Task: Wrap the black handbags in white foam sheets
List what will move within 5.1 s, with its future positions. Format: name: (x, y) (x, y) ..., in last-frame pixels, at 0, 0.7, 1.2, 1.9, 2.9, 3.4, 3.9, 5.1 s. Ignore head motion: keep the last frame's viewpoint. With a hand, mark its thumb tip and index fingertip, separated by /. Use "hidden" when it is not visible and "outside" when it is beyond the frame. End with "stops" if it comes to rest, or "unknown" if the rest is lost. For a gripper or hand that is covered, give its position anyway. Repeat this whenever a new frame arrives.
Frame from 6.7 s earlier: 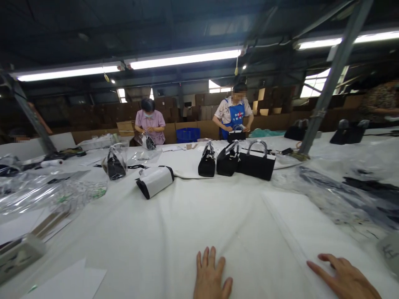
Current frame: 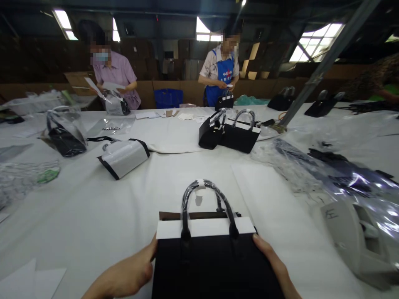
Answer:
black handbag: (209, 259) (213, 264) (212, 264) hidden (207, 261) (197, 249) (197, 251) (203, 263)
white foam sheet: (184, 187) (184, 187) (184, 187) (201, 186) (206, 208) (209, 200) (201, 224) (204, 241)
left hand: (158, 254)/(176, 226) (179, 234)/(182, 233) (177, 236)/(179, 233) unknown
right hand: (250, 232)/(236, 225) (230, 216)/(224, 225) (230, 219)/(221, 227) (196, 180)/(198, 182) (219, 211)/(210, 207) (202, 241)/(199, 226) (221, 240)/(220, 241) (237, 278)/(220, 265)

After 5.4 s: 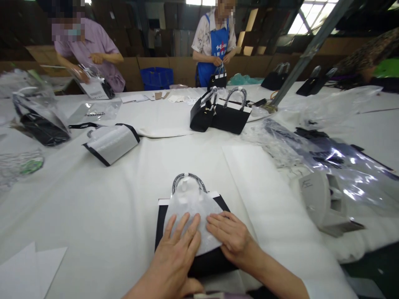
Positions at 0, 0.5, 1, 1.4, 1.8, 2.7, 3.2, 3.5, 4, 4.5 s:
black handbag: (195, 233) (193, 231) (193, 216) (193, 216) (193, 221) (197, 226) (200, 227) (198, 228) stops
white foam sheet: (192, 218) (193, 229) outside outside outside (200, 264) (200, 259) (199, 256) (195, 257) (195, 259)
left hand: (205, 289)/(201, 231) (199, 275)/(204, 234) (200, 273)/(202, 232) (202, 272)/(210, 235) (203, 276)/(220, 248) (193, 273)/(203, 255) (186, 250)/(180, 259) (182, 239)/(177, 251) (183, 240)/(176, 245) (184, 247)/(182, 245)
right hand: (223, 233)/(204, 227) (204, 279)/(202, 241) outside outside outside (206, 250)/(213, 250) (201, 229)/(210, 234) (203, 225)/(210, 226) (199, 246)/(205, 242) (201, 250)/(202, 236)

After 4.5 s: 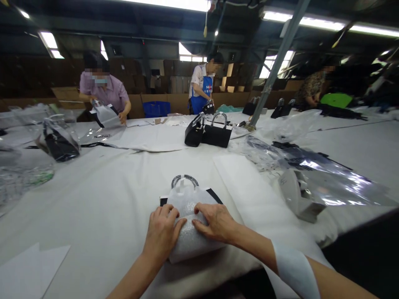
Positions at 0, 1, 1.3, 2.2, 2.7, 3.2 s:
white foam sheet: (190, 228) hidden hidden hidden (195, 221) (196, 221)

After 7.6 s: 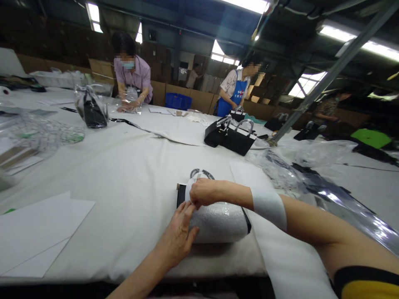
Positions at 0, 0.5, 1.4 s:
white foam sheet: (215, 221) (216, 217) (215, 213)
left hand: (194, 227)/(196, 202) (196, 228)/(200, 215) (191, 227)/(197, 212)
right hand: (198, 206)/(197, 205) (193, 171)/(190, 167) (206, 174)/(202, 170)

